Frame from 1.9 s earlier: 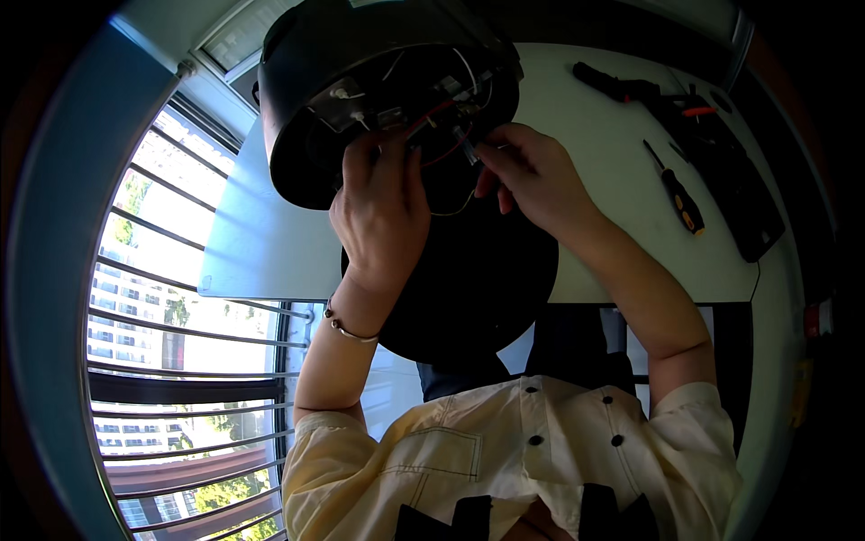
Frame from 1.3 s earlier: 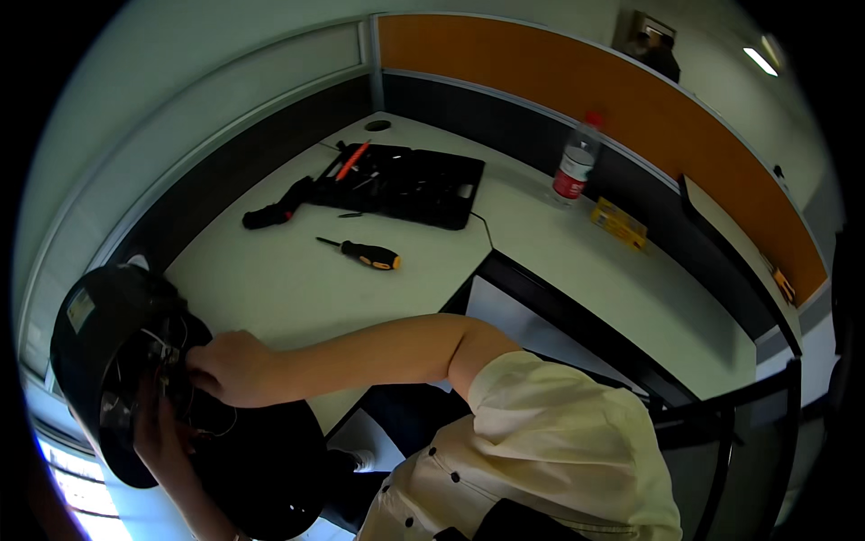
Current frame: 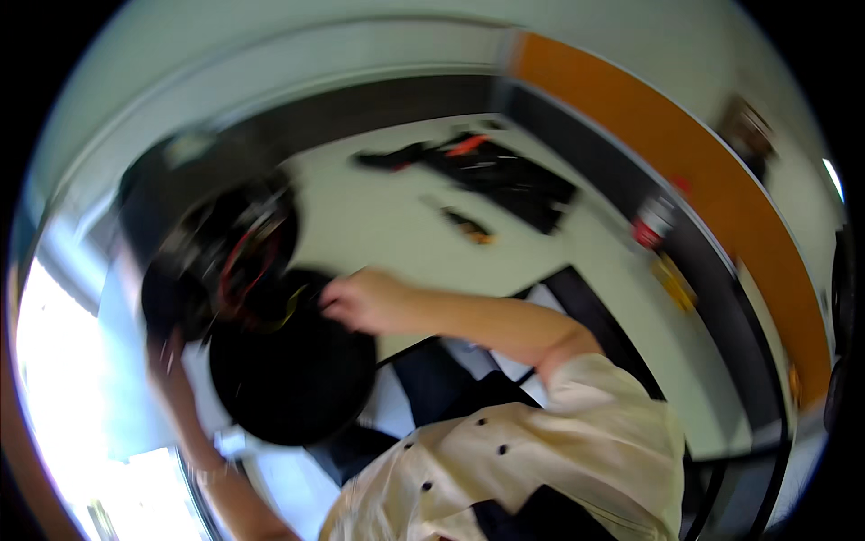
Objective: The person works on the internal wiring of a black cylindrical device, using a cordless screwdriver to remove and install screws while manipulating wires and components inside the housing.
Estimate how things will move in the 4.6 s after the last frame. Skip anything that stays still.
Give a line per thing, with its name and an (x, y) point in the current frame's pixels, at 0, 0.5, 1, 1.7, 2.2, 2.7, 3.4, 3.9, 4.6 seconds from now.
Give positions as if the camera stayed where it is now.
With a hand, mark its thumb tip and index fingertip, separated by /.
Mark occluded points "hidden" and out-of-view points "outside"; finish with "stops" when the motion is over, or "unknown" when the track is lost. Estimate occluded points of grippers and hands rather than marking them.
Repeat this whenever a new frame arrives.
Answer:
long thin metal bit: (316, 313) (313, 336) (343, 305) (392, 255) (331, 298) (315, 313) (266, 317) (231, 310) (223, 311)
left hand: (172, 337)/(160, 318) (172, 311)/(168, 306) (190, 331)/(186, 319) (197, 357)/(187, 351) (225, 352)/(219, 355) (167, 428)/(165, 437) (226, 331)/(223, 328) (232, 333)/(224, 320) (233, 327)/(239, 330)
right hand: (328, 313)/(327, 307) (331, 338)/(334, 334) (355, 330)/(353, 330) (409, 268)/(400, 263) (341, 309)/(341, 301) (322, 320)/(326, 315) (271, 323)/(277, 321) (237, 315)/(241, 317) (227, 311)/(232, 323)

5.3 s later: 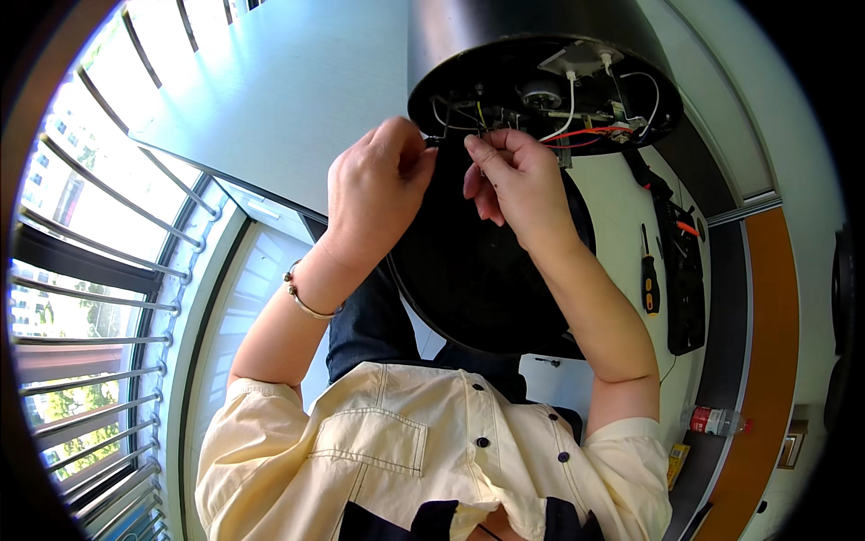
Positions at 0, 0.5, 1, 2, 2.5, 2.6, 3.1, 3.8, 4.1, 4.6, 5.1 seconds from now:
black cordless screwdriver: (645, 173) (645, 173) (645, 173) (645, 173) (645, 173) (645, 173) (644, 172) (658, 161) (693, 222) (674, 329) (685, 360)
long thin metal bit: (464, 131) (479, 196) (665, 260) hidden hidden hidden (666, 282) stops
left hand: (430, 149)/(412, 152) (415, 155)/(395, 153) (353, 164)/(345, 169) (398, 179)/(383, 195) (408, 180)/(394, 197) (406, 177)/(391, 194) (437, 178)/(429, 191) (442, 208)/(427, 215) (540, 274)/(544, 260) (619, 414)/(607, 392) (648, 423)/(630, 401)
right hand: (470, 138)/(469, 152) (483, 210)/(484, 214) (660, 273)/(662, 272) (635, 270)/(643, 278) (639, 268)/(645, 276) (647, 263)/(652, 274) (645, 189)/(653, 167) (663, 173)/(660, 150) (700, 229)/(703, 198) (626, 366)/(632, 351) (665, 384)/(663, 333)

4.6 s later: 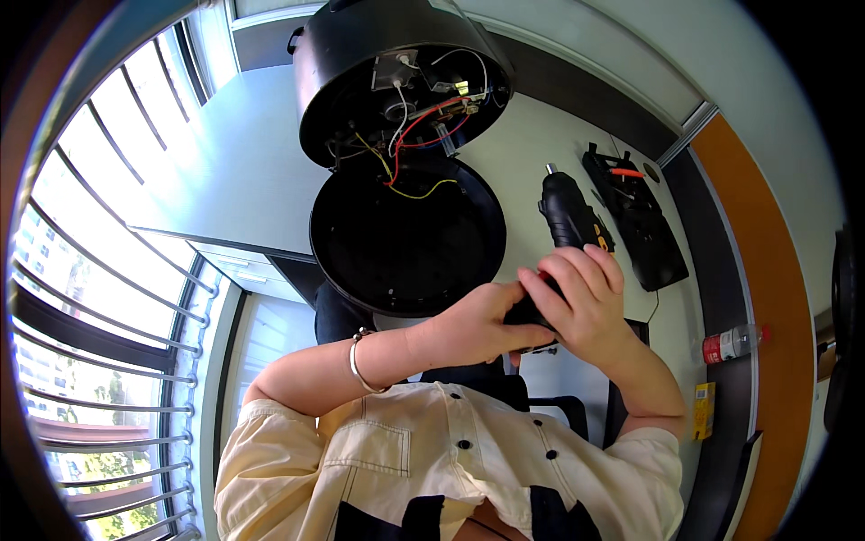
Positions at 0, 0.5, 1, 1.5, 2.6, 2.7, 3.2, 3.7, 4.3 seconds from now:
black cordless screwdriver: (568, 233) (623, 270) (663, 275) (641, 255) (637, 268) (636, 268) (636, 267) (636, 268) (638, 261)
left hand: (553, 337)/(540, 324) (608, 346)/(586, 334) (560, 340)/(563, 319) (458, 143)/(451, 142) (441, 116)/(419, 110) stops
right hand: (547, 291)/(535, 270) (613, 302)/(596, 257) (649, 308)/(644, 268) (629, 280)/(619, 245) (634, 288)/(615, 267) (632, 289)/(615, 267) (631, 290)/(614, 269) (629, 296)/(611, 272) (636, 285)/(617, 266)

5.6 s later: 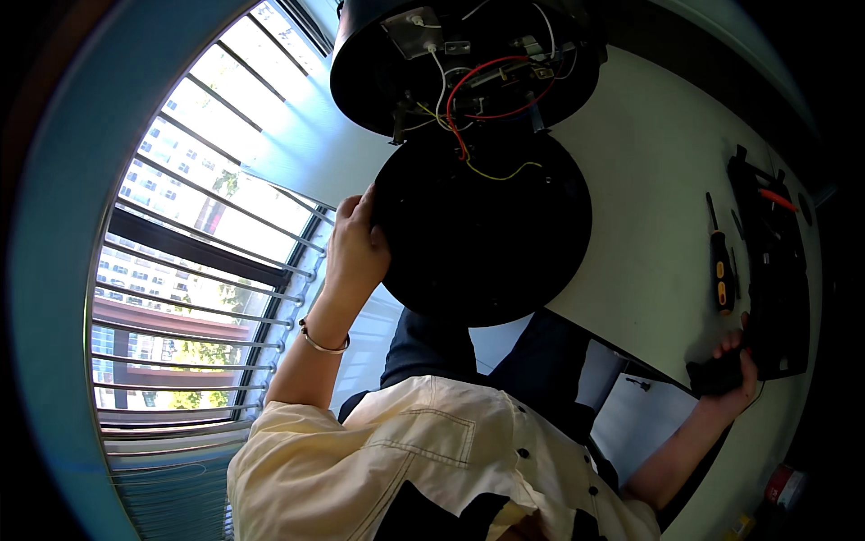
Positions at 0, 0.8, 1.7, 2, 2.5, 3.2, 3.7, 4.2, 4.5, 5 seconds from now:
black cordless screwdriver: (752, 331) (761, 322) (677, 300) (674, 295) (680, 295) (682, 295) (659, 298) (636, 316) (735, 340) (766, 345)
left hand: (376, 228)/(372, 185) (390, 260)/(382, 227) (416, 134)/(402, 140) (406, 143)/(406, 143) (409, 147)/(404, 144) (410, 151)/(407, 142) (406, 167)/(398, 147) (473, 278)/(477, 258) (518, 299)/(531, 279) (694, 226)/(704, 219)
right hand: (745, 355)/(743, 313) (758, 351)/(752, 315) (665, 358)/(652, 292) (662, 354)/(646, 291) (672, 350)/(654, 291) (672, 350)/(657, 294) (644, 368)/(633, 303) (610, 392)/(618, 311) (711, 395)/(710, 327) (756, 358)/(754, 321)

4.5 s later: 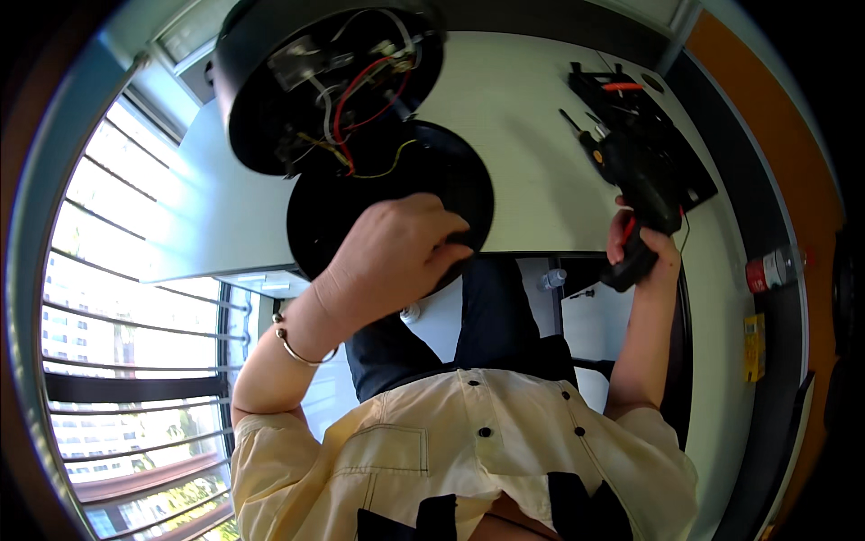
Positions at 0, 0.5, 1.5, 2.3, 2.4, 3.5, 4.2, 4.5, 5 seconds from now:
black cordless screwdriver: (641, 189) (669, 186) (673, 194) (639, 228) (606, 248) (538, 304) (522, 300) (518, 307) (534, 304)
silver screwdriver bit: hidden hidden hidden (570, 171) (527, 213) (434, 300) (429, 288) (427, 290) (434, 284)
left hand: (457, 248)/(460, 226) (563, 138)/(568, 129) (613, 109)/(616, 106) (561, 169)/(555, 164) (510, 214)/(511, 204) (441, 306)/(438, 288) (405, 288)/(411, 280) (403, 290)/(408, 281) (412, 286)/(414, 267)
right hand: (649, 235)/(616, 195) (667, 198)/(649, 176) (667, 223)/(658, 196) (650, 282)/(618, 241) (625, 307)/(585, 271) (570, 357)/(520, 325) (562, 374)/(522, 335) (550, 378)/(511, 333) (560, 381)/(530, 337)

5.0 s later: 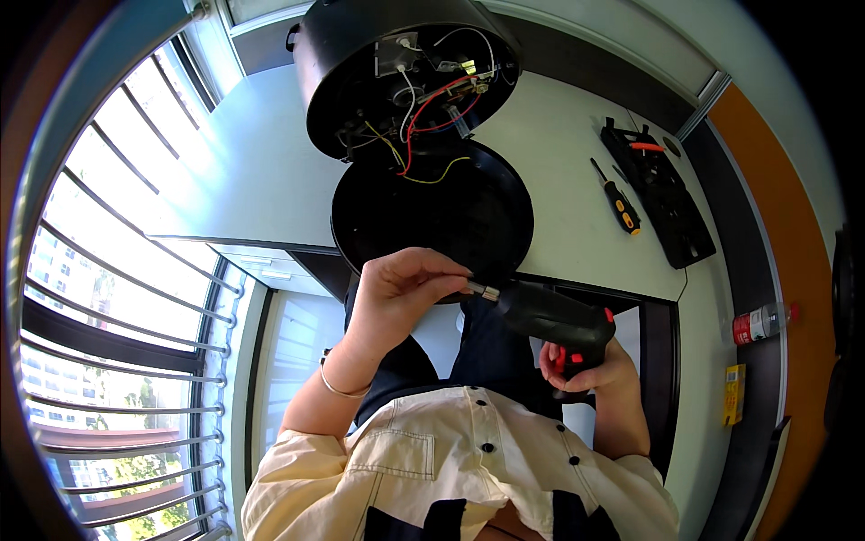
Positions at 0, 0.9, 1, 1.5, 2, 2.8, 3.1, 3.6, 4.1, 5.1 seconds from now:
black cordless screwdriver: (557, 319) (549, 207) (543, 200) (533, 182) (524, 176) (522, 175) (520, 175) (514, 177) stops
silver screwdriver bit: (474, 287) (502, 130) (500, 124) (491, 108) (485, 108) stops
left hand: (457, 284)/(462, 267) (289, 144)/(289, 150) (296, 134)/(273, 131) (308, 125)/(299, 117) (301, 130)/(296, 126) (301, 132)/(296, 129) stops
right hand: (572, 392)/(550, 350) (550, 251)/(565, 234) (546, 242)/(561, 226) (539, 223)/(554, 207) (531, 215)/(545, 198) (526, 214)/(542, 197) stops

